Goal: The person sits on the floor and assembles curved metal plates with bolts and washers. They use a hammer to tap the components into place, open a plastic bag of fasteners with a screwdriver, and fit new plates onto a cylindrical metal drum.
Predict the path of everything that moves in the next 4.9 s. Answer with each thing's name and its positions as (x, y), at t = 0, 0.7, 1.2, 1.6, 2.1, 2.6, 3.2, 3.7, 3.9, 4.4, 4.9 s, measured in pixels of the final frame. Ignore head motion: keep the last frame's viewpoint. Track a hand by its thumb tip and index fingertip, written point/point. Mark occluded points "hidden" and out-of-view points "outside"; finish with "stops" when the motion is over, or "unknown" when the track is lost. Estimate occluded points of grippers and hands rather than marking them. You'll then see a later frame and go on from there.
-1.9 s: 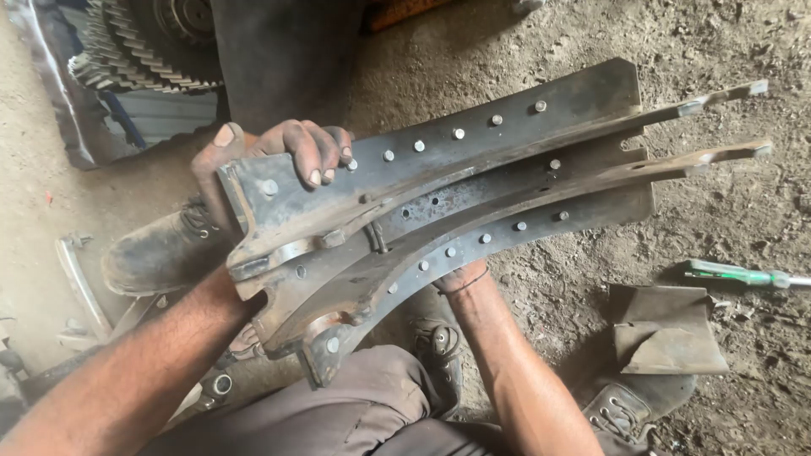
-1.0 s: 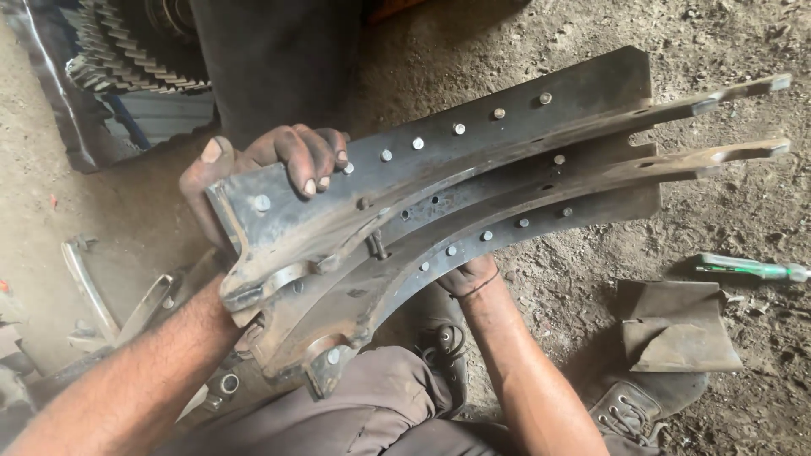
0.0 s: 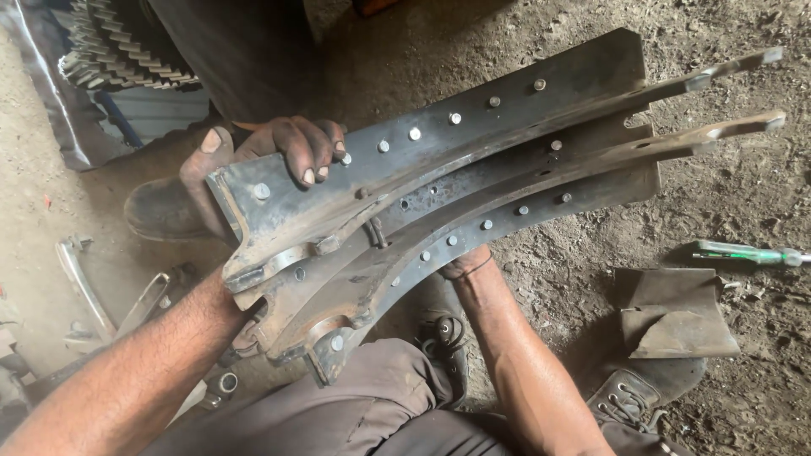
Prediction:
curved riveted metal brake shoe: (459, 185) (465, 192) (464, 206) (500, 249) (691, 331) (608, 214) (593, 160) (587, 151) (589, 145) (573, 148) (577, 149)
left hand: (212, 137)/(293, 186) (229, 147)/(311, 190) (262, 225)/(281, 249) (244, 331)/(261, 333) (380, 300)/(421, 226) (385, 243)/(406, 204) (394, 187)/(412, 186) (394, 175)/(411, 171) (390, 169)/(411, 153) (402, 131)/(411, 127) (404, 110)/(432, 100)
right hand: (448, 204)/(430, 199) (483, 221)/(452, 192) (467, 235)/(450, 214) (502, 272)/(480, 253) (708, 348)/(678, 294) (585, 233)/(593, 204) (569, 203)/(593, 164) (564, 193)/(587, 154) (568, 185)/(596, 148) outside outside

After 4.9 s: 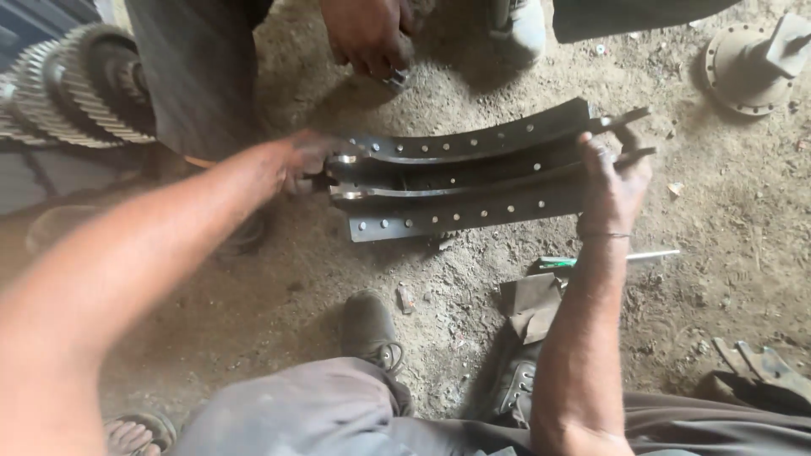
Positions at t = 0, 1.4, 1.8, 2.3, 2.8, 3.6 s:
left hand: (353, 159)/(371, 155) (349, 110)/(357, 124) (349, 108)/(362, 131) stops
right hand: (596, 140)/(618, 123) (592, 137)/(614, 121) (591, 136)/(614, 122) (591, 137)/(616, 125) (585, 138)/(612, 123) (580, 139)/(610, 124)

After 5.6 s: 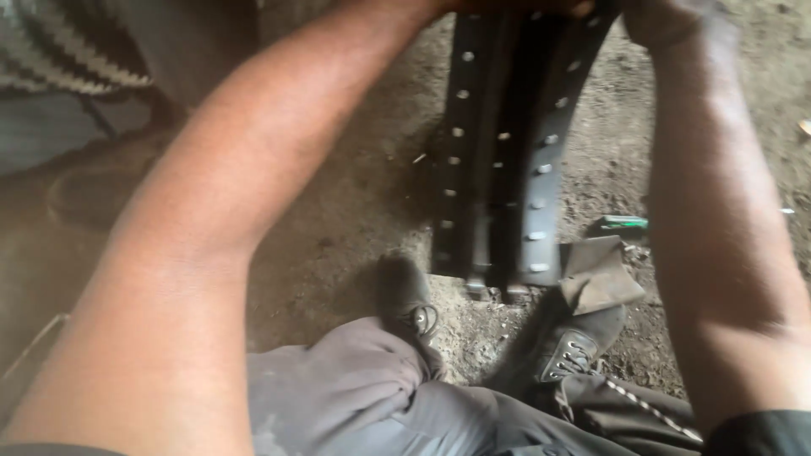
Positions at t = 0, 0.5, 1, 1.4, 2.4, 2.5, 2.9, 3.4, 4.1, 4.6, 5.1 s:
curved riveted metal brake shoe: (509, 127) (505, 123) (501, 119) (495, 128) (499, 131) (499, 130) (502, 130) (498, 128) (472, 138) (411, 211) (465, 130)

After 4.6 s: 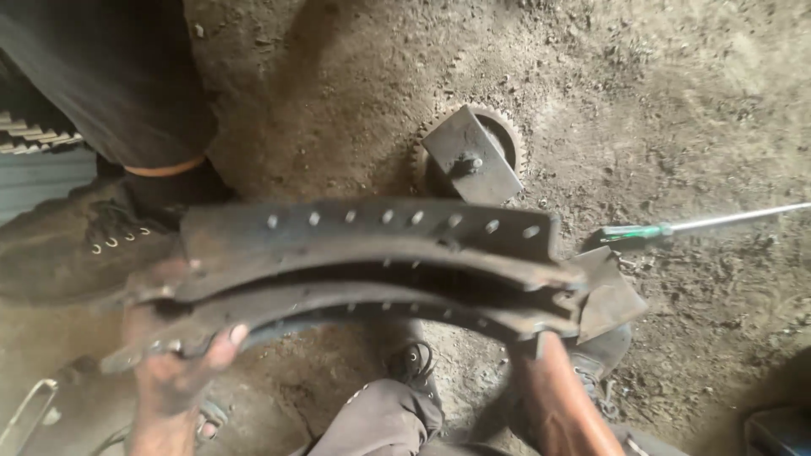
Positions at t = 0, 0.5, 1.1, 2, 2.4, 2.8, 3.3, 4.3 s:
curved riveted metal brake shoe: (378, 272) (428, 181) (424, 164) (434, 189) (453, 207) (456, 203) (444, 199) (443, 196)
left hand: (240, 333)/(194, 270) (286, 215)/(240, 144) (292, 197)/(247, 132) (312, 200)/(247, 122) (333, 222)/(269, 148) (328, 199)/(258, 125) (333, 200)/(258, 112) (332, 193)/(261, 114)
right hand: (541, 274)/(496, 255) (606, 163)/(553, 140) (643, 121)/(578, 93) (638, 124)/(655, 108) (651, 120)/(653, 124) (661, 119)/(656, 124) (658, 117)/(652, 123) (657, 114)/(652, 122)

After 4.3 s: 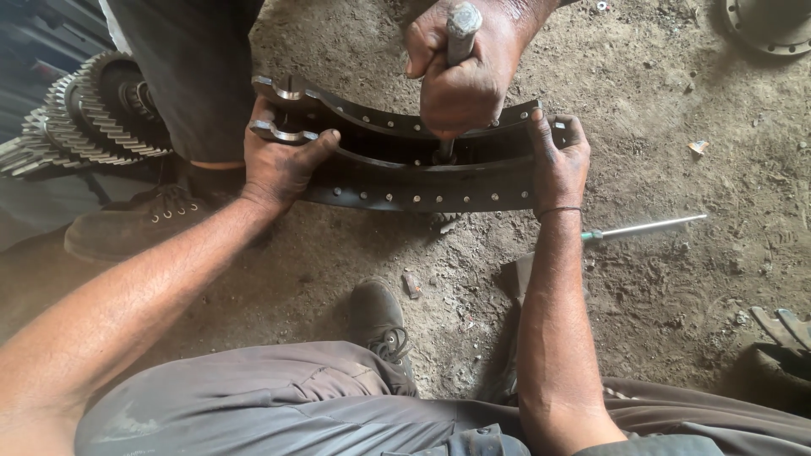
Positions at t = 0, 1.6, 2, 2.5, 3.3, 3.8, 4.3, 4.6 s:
left hand: (338, 137)/(301, 100) (341, 132)/(304, 94) (343, 130)/(308, 87) (325, 139)/(298, 102) (328, 139)/(286, 88) (335, 151)/(303, 113) (332, 185)/(317, 148) (329, 184)/(325, 145)
right hand: (536, 113)/(541, 124) (538, 114)/(541, 127) (541, 116)/(543, 126) (598, 204)/(600, 200) (555, 201)/(554, 189) (539, 185)/(537, 175) (549, 179)/(542, 171) (558, 175)/(544, 169)

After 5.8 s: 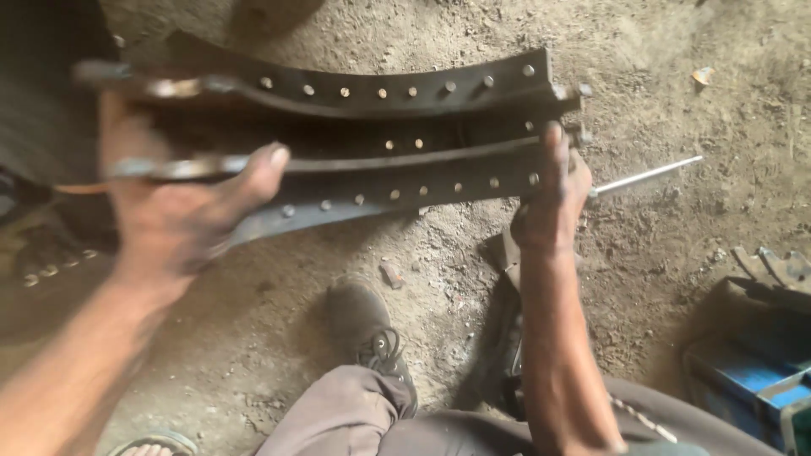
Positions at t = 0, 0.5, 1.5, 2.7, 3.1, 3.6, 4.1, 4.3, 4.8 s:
curved riveted metal brake shoe: (367, 146) (270, 315) (268, 235) (287, 207) (281, 219) (286, 220) (284, 215) (283, 213) (296, 209)
left hand: (286, 173)/(204, 99) (140, 421)/(118, 393) (201, 317)/(58, 263) (264, 267)/(90, 180) (149, 191)/(80, 188) (91, 186)/(57, 155) (85, 185)/(53, 144) (86, 183)/(52, 140) (97, 170)/(59, 131)
right hand: (562, 142)/(540, 167) (446, 232)/(433, 225) (440, 172)/(433, 160) (463, 128)/(451, 114) (481, 122)/(449, 109) (477, 129)/(431, 127) (473, 128)/(433, 123) (472, 129)/(438, 118) (471, 128)/(434, 131)

